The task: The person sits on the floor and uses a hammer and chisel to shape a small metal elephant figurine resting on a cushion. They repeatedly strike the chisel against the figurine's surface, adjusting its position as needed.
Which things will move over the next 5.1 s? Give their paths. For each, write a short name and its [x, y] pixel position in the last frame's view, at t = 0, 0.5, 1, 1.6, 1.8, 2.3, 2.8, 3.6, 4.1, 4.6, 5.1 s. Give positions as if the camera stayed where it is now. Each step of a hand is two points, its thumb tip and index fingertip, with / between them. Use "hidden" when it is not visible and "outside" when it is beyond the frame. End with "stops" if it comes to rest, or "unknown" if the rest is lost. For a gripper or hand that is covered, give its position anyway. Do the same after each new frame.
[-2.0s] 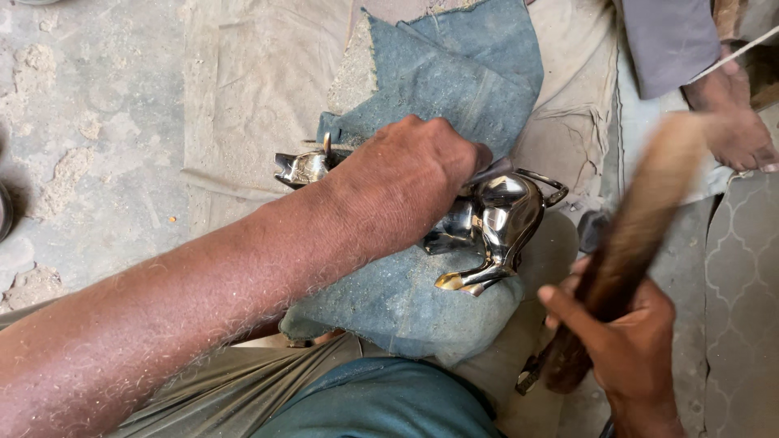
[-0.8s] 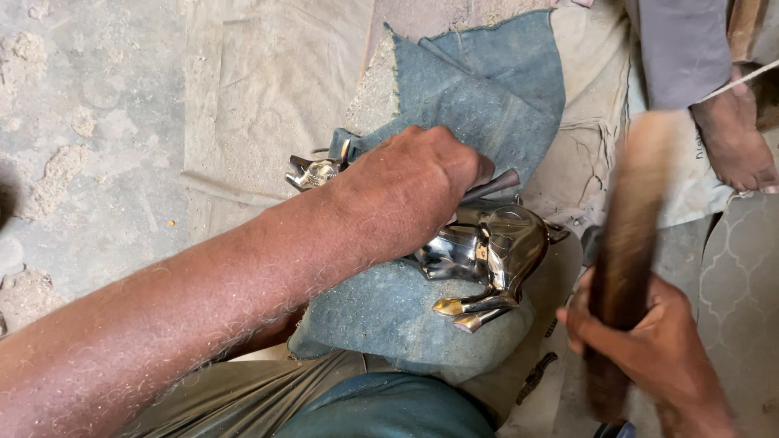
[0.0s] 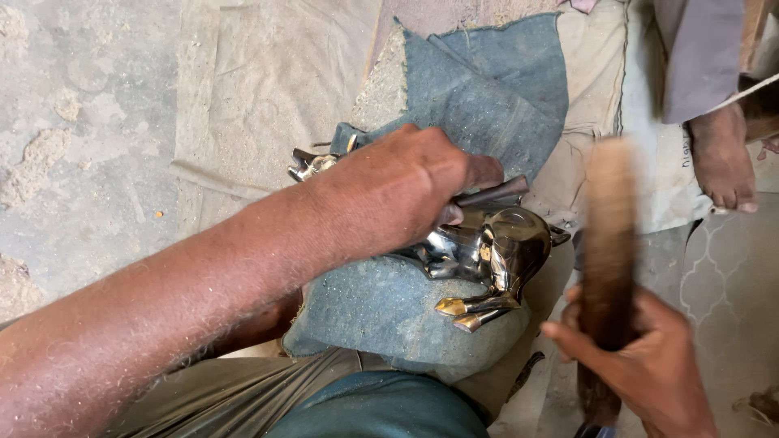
wooden mallet stick: [607, 277] [703, 255] [621, 225] [610, 215] [617, 206] [727, 161] [628, 164] [613, 186] [701, 131] [605, 187] [635, 169]
small metal chisel: [491, 193] [485, 190] [479, 196] [466, 192] [466, 184] [463, 180] [463, 171] [460, 171] [459, 167] [460, 170] [456, 165]
left hand: [463, 207]/[495, 180] [459, 224]/[497, 170] [460, 224]/[490, 182] [449, 222]/[479, 175] [454, 213]/[476, 166] [445, 214]/[469, 160] [447, 215]/[465, 155] [443, 206]/[460, 154] [439, 210]/[461, 158] [439, 205]/[463, 151] [439, 209]/[464, 146]
right hand: [560, 330]/[573, 298] [609, 288]/[627, 267] [640, 286]/[649, 250] [660, 271]/[660, 220] [659, 268]/[661, 219] [675, 256]/[691, 218] [649, 254]/[654, 227] [666, 257]/[665, 209] [625, 231]/[646, 179] [634, 250]/[642, 214] [619, 256]/[625, 223]

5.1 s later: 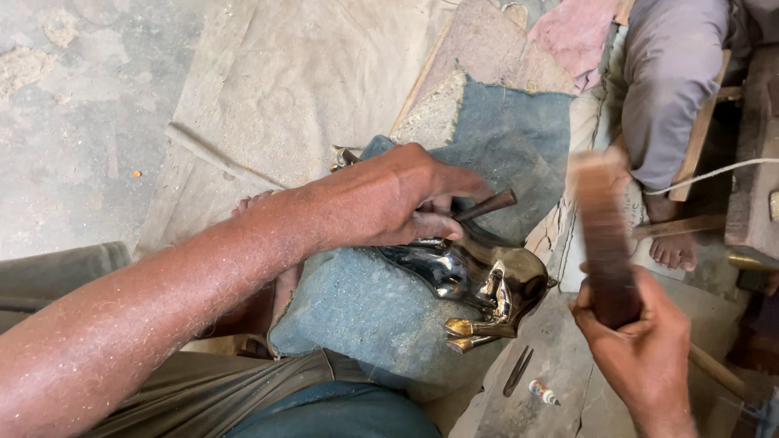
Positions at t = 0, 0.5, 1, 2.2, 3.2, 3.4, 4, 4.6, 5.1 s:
wooden mallet stick: [606, 243] [648, 250] [536, 271] [575, 277] [530, 271] [544, 266] [544, 268] [608, 249] [533, 262]
small metal chisel: [483, 207] [478, 214] [463, 222] [451, 225] [437, 224] [439, 218] [435, 219] [435, 211] [433, 211]
left hand: [460, 241]/[492, 192] [455, 244]/[486, 200] [440, 246]/[469, 213] [430, 250]/[462, 215] [420, 245]/[453, 210] [420, 241]/[452, 204] [419, 241]/[456, 208] [414, 238]/[448, 194] [412, 236]/[450, 196]
right hand: [581, 312]/[591, 286] [566, 313]/[587, 286] [541, 324]/[551, 294] [538, 329]/[557, 307] [542, 323]/[558, 295] [548, 327]/[561, 289] [550, 323]/[561, 299] [549, 317]/[572, 281] [554, 328]/[558, 295]

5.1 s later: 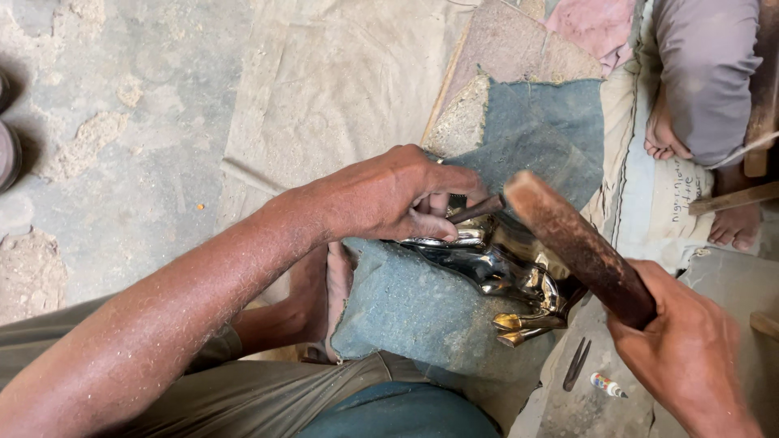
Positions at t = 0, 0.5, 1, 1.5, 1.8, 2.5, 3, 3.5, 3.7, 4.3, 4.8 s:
wooden mallet stick: [582, 249] [675, 221] [690, 398] [624, 317] [687, 331] [614, 324] [608, 324] [634, 322] [681, 329] [586, 290] [609, 289]
small metal chisel: [475, 211] [473, 208] [529, 207] [543, 240] [545, 249] [545, 253] [549, 249] [550, 225] [538, 224] stops
left hand: [457, 236]/[490, 194] [452, 234]/[484, 198] [511, 233]/[525, 198] [527, 264]/[540, 240] [528, 268]/[556, 243] [525, 270]/[554, 238] [525, 273]/[563, 242] [532, 252]/[557, 219] [518, 243]/[538, 220] [514, 225]/[547, 220] [517, 237]/[551, 215]
right hand: [613, 314]/[612, 280] [610, 291]/[630, 256] [588, 350]/[637, 337] [566, 378]/[588, 337] [598, 368]/[627, 350] [585, 382]/[609, 351] [570, 386]/[591, 361] [568, 371]/[586, 340] [595, 352]/[625, 325] [581, 361]/[589, 331] [587, 345]/[601, 305]

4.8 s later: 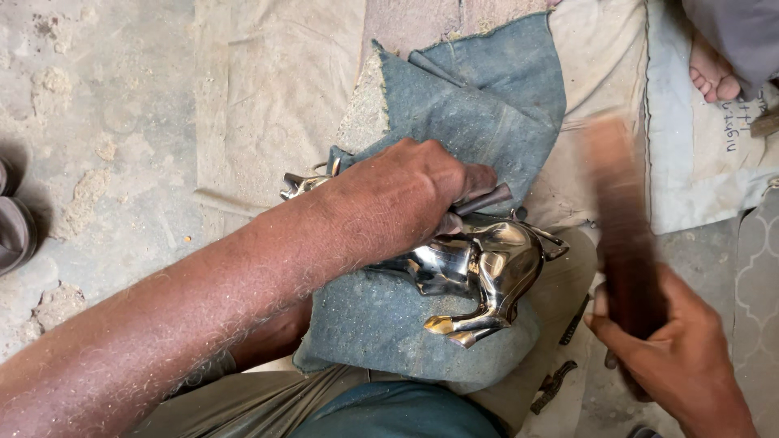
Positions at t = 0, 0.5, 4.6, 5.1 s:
wooden mallet stick: [624, 249] [647, 240] hidden [702, 202]
shiny metal animal figurine: [438, 258] [438, 258] hidden [440, 204]
left hand: [457, 219]/[495, 185] [463, 225]/[493, 179] [290, 197]/[303, 200] [307, 220]/[298, 195]

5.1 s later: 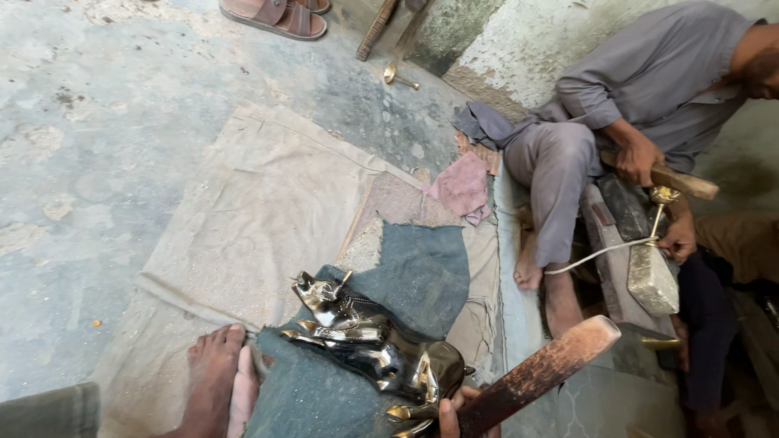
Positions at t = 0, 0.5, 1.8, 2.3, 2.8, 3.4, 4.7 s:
wooden mallet stick: [536, 375] [540, 376] [494, 384] [481, 380] [495, 376] [501, 380] [559, 327]
small metal chisel: hidden hidden hidden [355, 338] [395, 303] [380, 296] [401, 302]
shiny metal animal figurine: [375, 347] [379, 347] [369, 361] [359, 361] [366, 358] [365, 361] [390, 370]
left hand: [246, 341]/[246, 315] [252, 343]/[249, 311] [396, 356]/[393, 361] [382, 342]/[378, 345] [404, 316]/[416, 301] [373, 322]/[368, 315] [390, 332]/[401, 290]
right hand: [443, 397]/[467, 388] [446, 389]/[469, 383] [414, 417]/[432, 405] [410, 412]/[428, 399] [417, 410]/[434, 397] [421, 411]/[439, 400] [514, 369]/[522, 345]

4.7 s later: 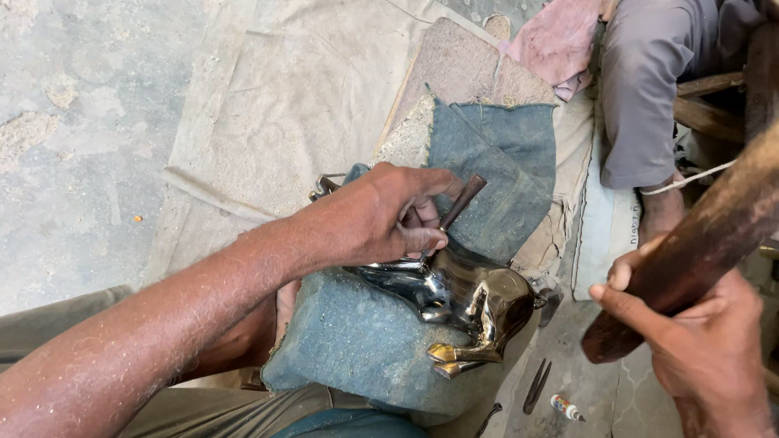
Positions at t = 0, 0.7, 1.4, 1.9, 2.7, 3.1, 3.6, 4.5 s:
wooden mallet stick: [696, 249] [598, 228] [581, 193] [638, 173] [565, 200] [560, 218] [600, 192] [554, 222]
small metal chisel: [459, 206] [464, 217] [455, 209] [450, 210] [448, 211] [447, 213] [446, 213] [443, 221]
left hand: [442, 244]/[461, 188] [441, 250]/[467, 208] [432, 248]/[454, 207] [430, 247]/[450, 212] [425, 249]/[446, 212] [425, 250]/[446, 211] [423, 250]/[445, 208] [416, 252]/[442, 221]
right hand: [606, 294]/[627, 266] [616, 287]/[618, 250] [614, 268]/[619, 239] [584, 270]/[590, 230] [580, 277]/[585, 246] [582, 282]/[582, 249] [571, 281]/[576, 249] [568, 288]/[574, 258]

